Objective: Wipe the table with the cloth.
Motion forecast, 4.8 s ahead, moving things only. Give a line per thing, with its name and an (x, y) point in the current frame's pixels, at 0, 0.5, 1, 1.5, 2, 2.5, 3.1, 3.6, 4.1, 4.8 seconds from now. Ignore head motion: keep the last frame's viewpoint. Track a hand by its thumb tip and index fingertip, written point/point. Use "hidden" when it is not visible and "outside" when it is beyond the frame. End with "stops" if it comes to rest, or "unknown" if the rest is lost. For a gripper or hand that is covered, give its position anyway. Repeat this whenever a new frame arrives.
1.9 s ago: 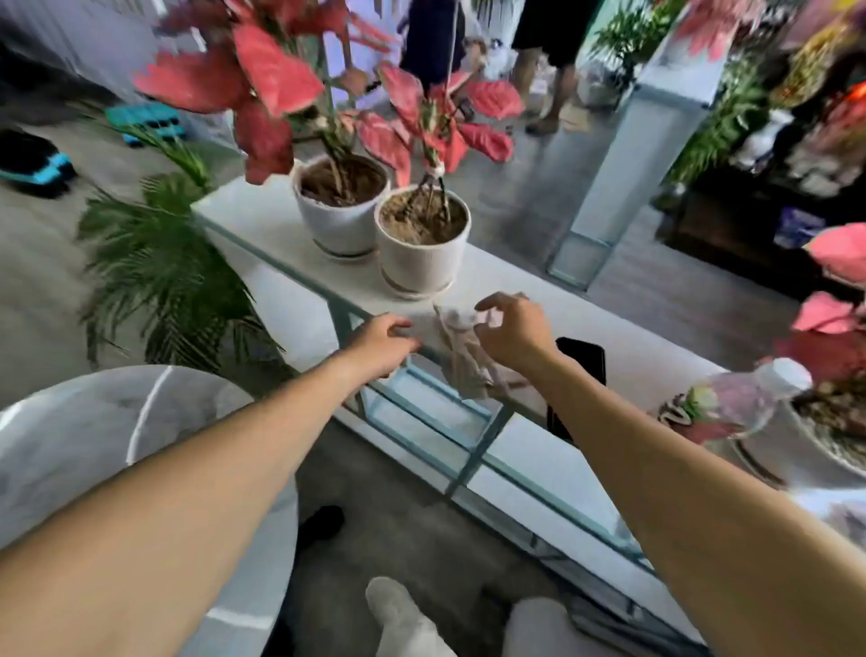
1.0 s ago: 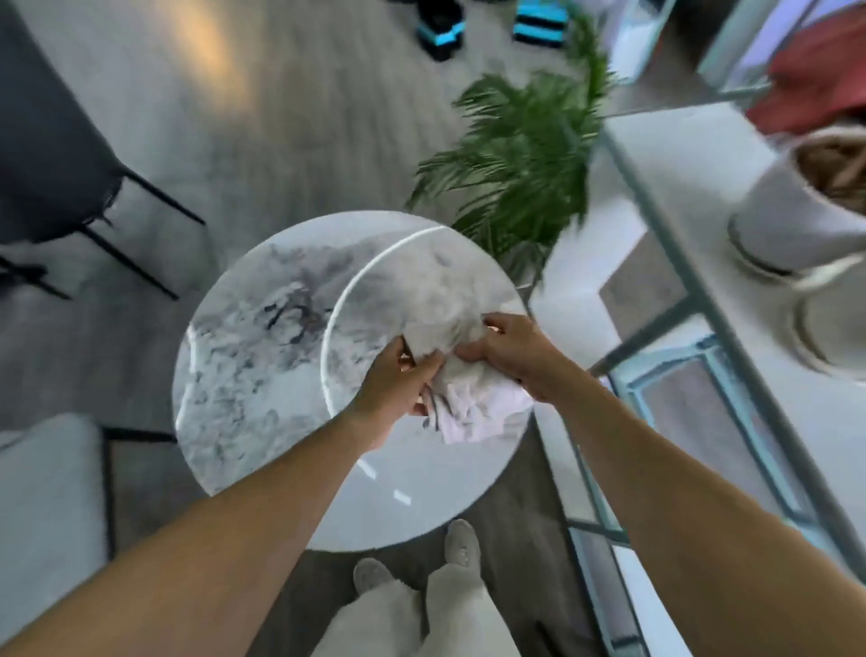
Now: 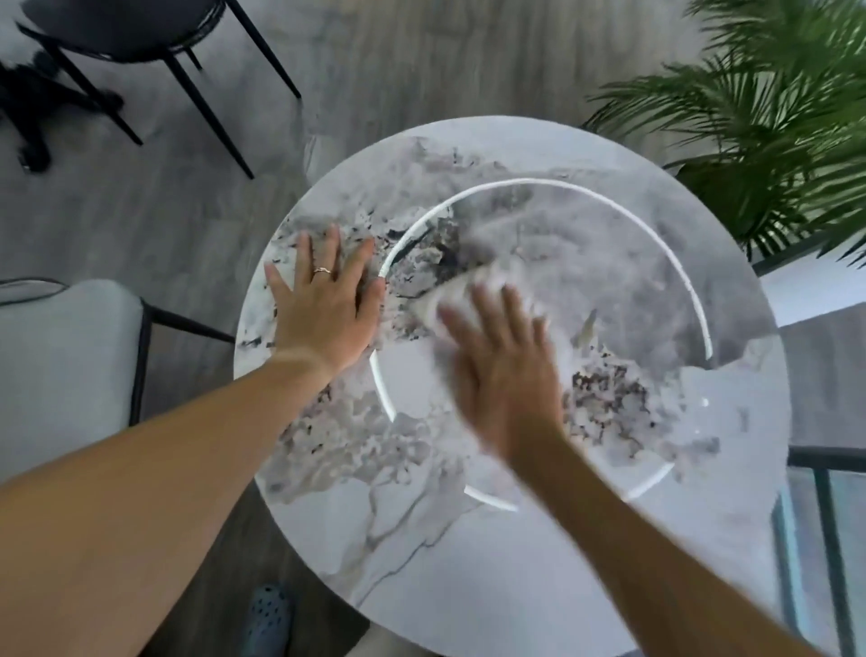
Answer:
white cleaning cloth: (480, 325) (484, 267) (450, 224) (444, 222) (480, 255) (518, 209) (597, 148) (648, 199) (717, 279) (735, 404)
left hand: (375, 276)/(367, 237) (370, 228)/(365, 199) (356, 227)/(350, 200) (366, 230)/(357, 200) (395, 241)/(386, 209) (465, 227)/(452, 173) (561, 185)/(577, 147) (611, 245)/(635, 204) (682, 301)/(717, 261) (670, 427)/(733, 395)
right hand: (447, 363)/(445, 316) (453, 294)/(439, 249) (427, 255)/(407, 217) (432, 256)/(407, 225) (486, 264)/(463, 231) (527, 222)/(515, 172) (597, 188)/(593, 153) (652, 253)/(647, 210) (735, 325)/(741, 279) (739, 473)/(752, 423)

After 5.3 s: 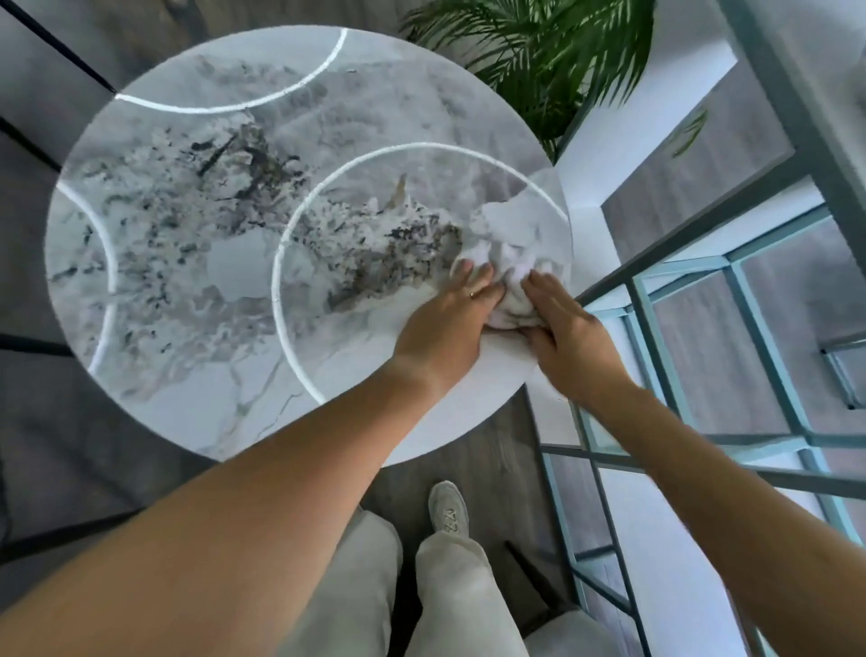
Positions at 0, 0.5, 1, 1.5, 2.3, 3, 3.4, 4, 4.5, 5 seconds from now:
white cleaning cloth: (510, 282) (450, 345) (362, 330) (273, 353) (75, 255) (144, 174) (237, 202) (352, 230) (438, 260) (498, 261)
left hand: (468, 312)/(503, 272) (420, 390)/(438, 344) (349, 382)/(352, 331) (271, 423)/(260, 370) (74, 313)/(62, 263) (129, 227)/(130, 165) (225, 250)/(221, 188) (334, 283)/(341, 228) (410, 304)/(431, 248) (468, 315)/(495, 263)
right hand: (532, 329)/(527, 282) (483, 380)/(463, 331) (401, 350)/(372, 310) (322, 380)/(280, 344) (127, 263)/(80, 229) (195, 201)/(165, 158) (286, 224)/(250, 182) (399, 256)/(364, 217) (481, 290)/(453, 239) (524, 310)/(509, 262)

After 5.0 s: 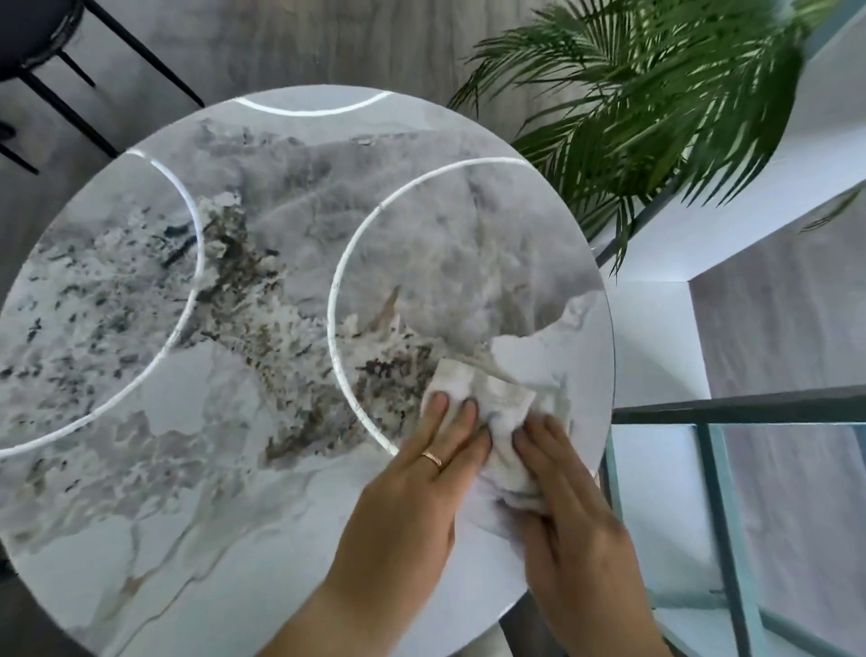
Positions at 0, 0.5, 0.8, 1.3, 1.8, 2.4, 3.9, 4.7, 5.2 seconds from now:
white cleaning cloth: (497, 427) (517, 214) (458, 252) (346, 264) (246, 186) (148, 212) (80, 237) (288, 111) (425, 127)
left hand: (443, 495)/(490, 433) (473, 252)/(497, 228) (414, 280)/(444, 246) (301, 302)/(332, 255) (204, 236)/(229, 189) (130, 269)/(140, 216) (42, 209)/(67, 214) (269, 73)/(282, 88) (413, 80)/(415, 96)
right hand: (520, 506)/(507, 439) (551, 280)/(534, 225) (499, 301)/(480, 248) (397, 302)/(371, 244) (303, 218)/(268, 167) (187, 222)/(160, 199) (22, 172)/(74, 192) (280, 63)/(319, 98) (422, 78)/(440, 125)

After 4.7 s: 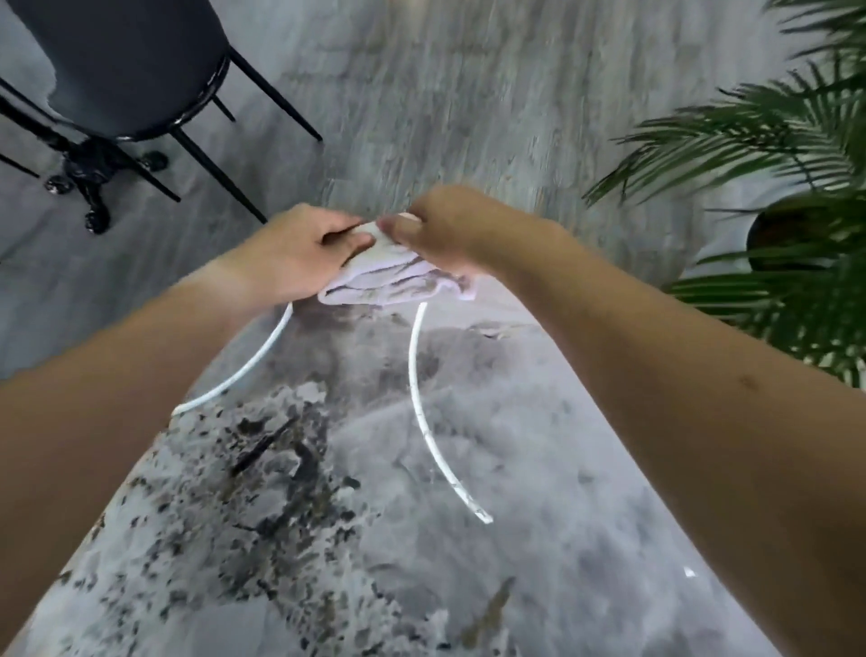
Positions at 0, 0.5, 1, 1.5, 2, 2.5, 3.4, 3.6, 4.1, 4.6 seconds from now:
white cleaning cloth: (395, 268) (569, 299) (724, 446) outside outside outside outside outside outside outside
left hand: (378, 230)/(392, 236) (564, 247)/(561, 253) (755, 378)/(724, 370) outside outside outside outside outside outside outside
right hand: (394, 217)/(434, 250) (577, 244)/(591, 295) (769, 392)/(750, 457) outside outside outside outside outside outside outside

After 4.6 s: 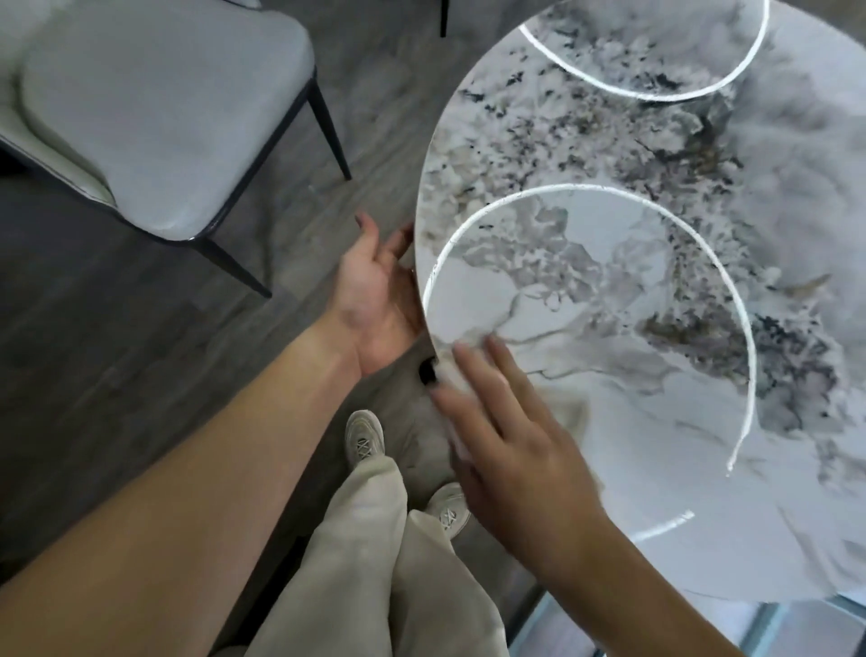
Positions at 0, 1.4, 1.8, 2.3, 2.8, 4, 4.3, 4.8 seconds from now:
white cleaning cloth: (494, 400) (493, 93) (546, 61) (769, 53) outside (708, 486) outside outside
left hand: (362, 215)/(438, 225) (488, 38)/outside outside outside/(787, 0) outside (708, 468)/(776, 437) outside outside
right hand: (457, 412)/(437, 364) outside outside outside/(828, 8) outside (756, 504)/(763, 484) outside outside

